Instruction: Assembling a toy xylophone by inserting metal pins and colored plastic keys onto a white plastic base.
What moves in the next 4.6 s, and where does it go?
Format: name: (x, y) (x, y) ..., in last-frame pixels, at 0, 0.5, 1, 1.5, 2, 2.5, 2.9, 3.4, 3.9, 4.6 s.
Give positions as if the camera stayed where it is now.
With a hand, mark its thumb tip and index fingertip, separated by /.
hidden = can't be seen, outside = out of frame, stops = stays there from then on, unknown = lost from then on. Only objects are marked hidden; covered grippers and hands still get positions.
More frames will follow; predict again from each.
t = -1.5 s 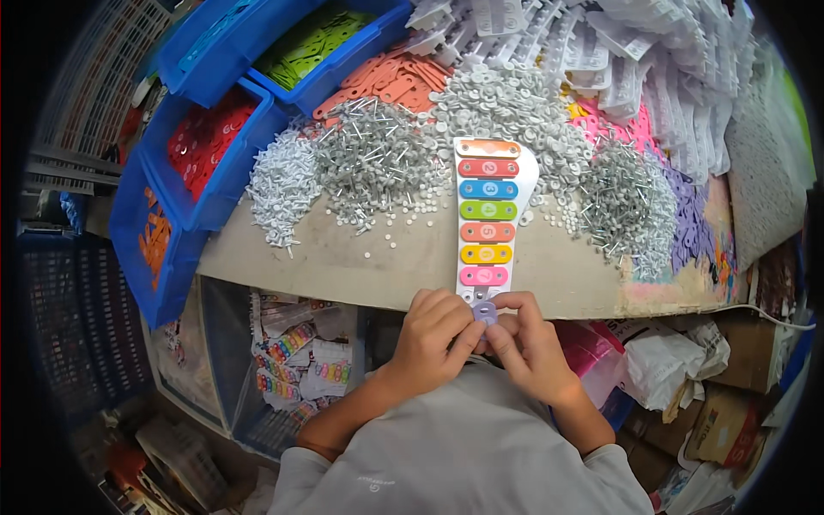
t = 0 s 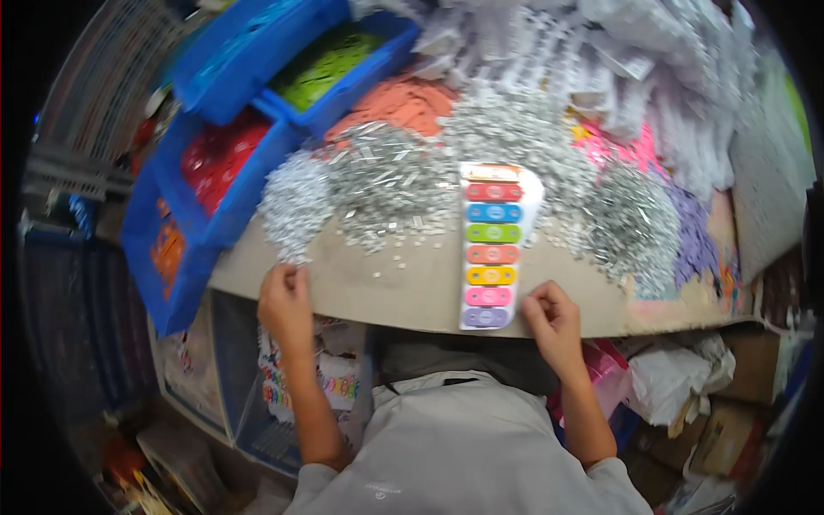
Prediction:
left hand: (297, 267)/(291, 271) (339, 275)/(336, 272) (382, 278)/(380, 271) (408, 252)/(412, 248) (473, 163)/(479, 167) (481, 163)/(471, 167) (493, 172)/(471, 188) (488, 171)/(472, 184) (330, 248)/(328, 244) (328, 253)/(324, 248)
right hand: (526, 300)/(530, 307) (634, 291)/(637, 291) (644, 286)/(646, 290) (590, 252)/(590, 252) (531, 172)/(533, 167) (528, 169)/(539, 171) (523, 175)/(540, 178) (520, 174)/(544, 178) (653, 263)/(656, 271) (661, 285)/(664, 287)

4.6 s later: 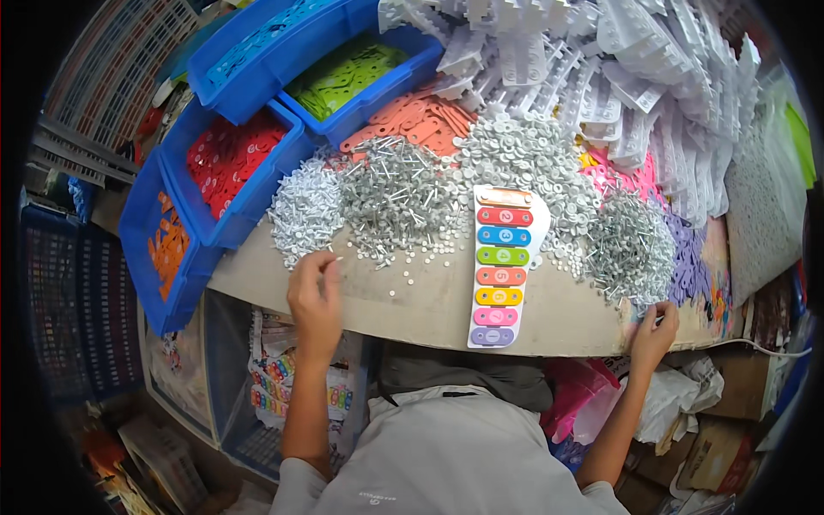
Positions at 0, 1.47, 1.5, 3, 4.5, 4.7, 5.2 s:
left hand: (336, 264)/(332, 258) (498, 208)/(471, 198) (501, 210)/(474, 203) (345, 255)/(338, 254) (485, 229)/(492, 228) (489, 227)/(488, 223) (505, 228)/(490, 238)
right hand: (655, 307)/(657, 310) (525, 220)/(551, 227) (524, 219)/(549, 227) (640, 311)/(643, 313) (533, 238)/(537, 234) (532, 235)/(544, 238) (526, 234)/(543, 252)

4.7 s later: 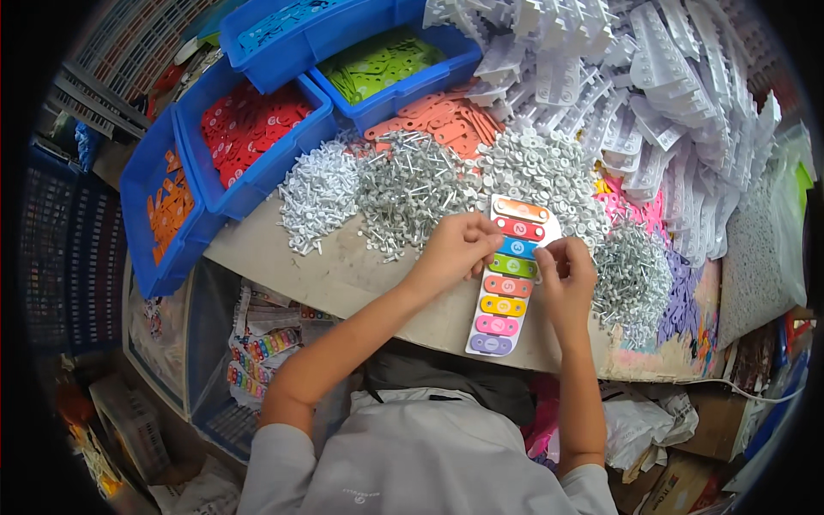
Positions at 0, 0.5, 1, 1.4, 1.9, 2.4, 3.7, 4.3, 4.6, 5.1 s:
left hand: (501, 237)/(499, 234) (516, 241)/(498, 248) (502, 230)/(491, 238) (348, 239)/(347, 235) (336, 233)/(332, 225) (337, 229)/(336, 224) (464, 256)/(471, 255) (361, 215)/(362, 204) (416, 238)/(428, 223) (424, 225)/(432, 218)
right hand: (540, 251)/(551, 256) (534, 250)/(548, 269) (534, 240)/(547, 259) (644, 317)/(646, 322) (634, 335)/(636, 334) (634, 335)/(635, 341) (532, 274)/(537, 270) stops

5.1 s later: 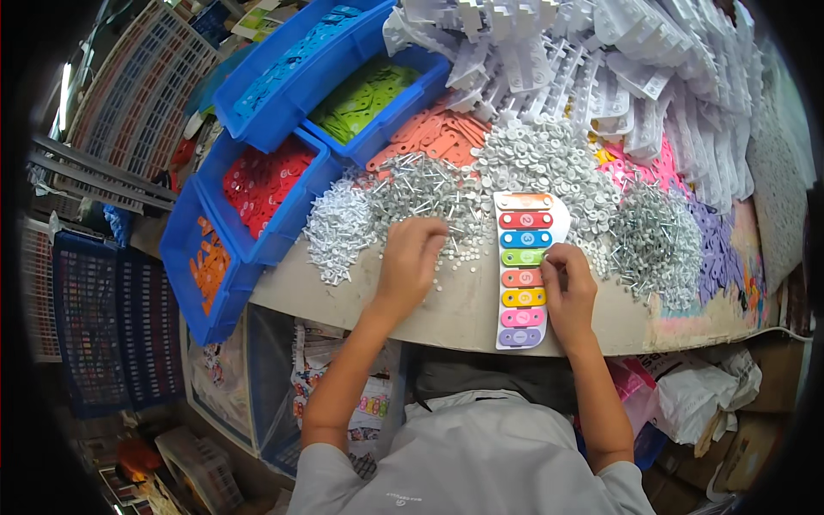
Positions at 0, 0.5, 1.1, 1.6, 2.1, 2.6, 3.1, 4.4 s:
small white pin: hidden hidden hidden hidden hidden (384, 242) (505, 253) hidden
left hand: (436, 237)/(441, 228) (164, 156)/(173, 149) (352, 243)/(348, 241) (362, 248)/(360, 238) (328, 234)/(327, 226) (372, 244)/(375, 233) (494, 252)/(505, 250) (522, 257)/(513, 247)

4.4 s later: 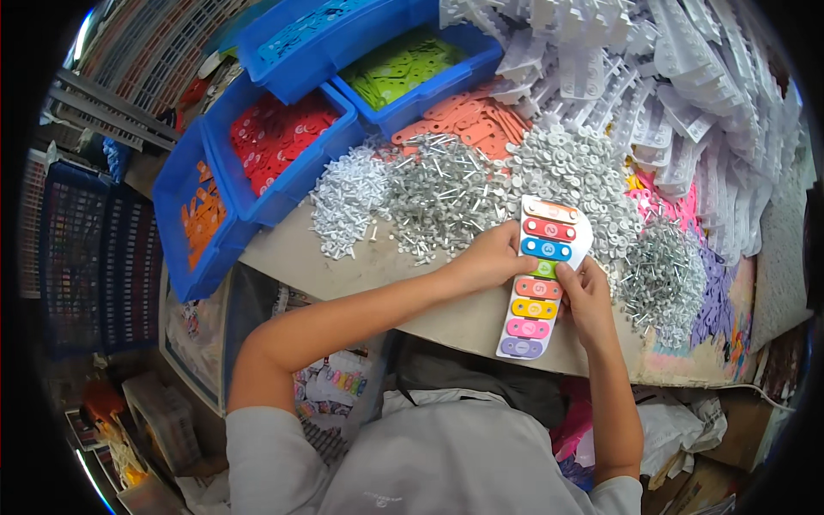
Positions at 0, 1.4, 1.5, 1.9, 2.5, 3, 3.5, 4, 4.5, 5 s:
left hand: (535, 265)/(526, 252) (447, 275)/(447, 270) (477, 282)/(482, 278) (514, 279)/(518, 279) (541, 285)/(519, 252) (546, 284)/(543, 249) (383, 218)/(380, 211) (377, 224)/(377, 223) (495, 308)/(498, 302) (517, 303)/(513, 289)
right hand: (560, 261)/(557, 265) (662, 333)/(664, 336) (635, 321)/(641, 317) (563, 289)/(573, 288) (559, 286)/(561, 300) (556, 285)/(555, 304) (681, 337)/(686, 335) (675, 338)/(678, 338) (575, 322)/(580, 321) (551, 315)/(560, 313)

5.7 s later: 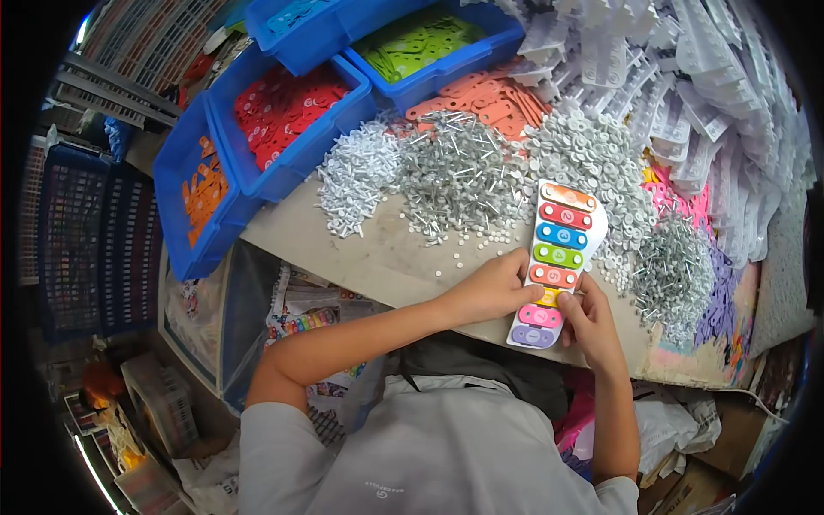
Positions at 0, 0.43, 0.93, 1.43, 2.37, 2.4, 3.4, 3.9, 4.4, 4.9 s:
small white pin: hidden hidden hidden (457, 265) hidden hidden hidden (527, 313) stops
left hand: (541, 294)/(534, 276) (442, 228)/(438, 219) (390, 189)/(384, 187) (447, 265)/(445, 260) (524, 312)/(523, 294) (525, 312)/(522, 290) (521, 302)/(520, 276) (402, 242)/(397, 240) (448, 244)/(435, 245) (468, 302)/(468, 292)
right hand: (560, 293)/(558, 291) (658, 321)/(656, 319) (678, 334)/(682, 331) (676, 338)/(678, 338) (558, 326)/(561, 326) (558, 324)/(562, 324) (580, 311)/(573, 322) (681, 334)/(685, 333) (682, 336)/(682, 338) (605, 340)/(609, 342)

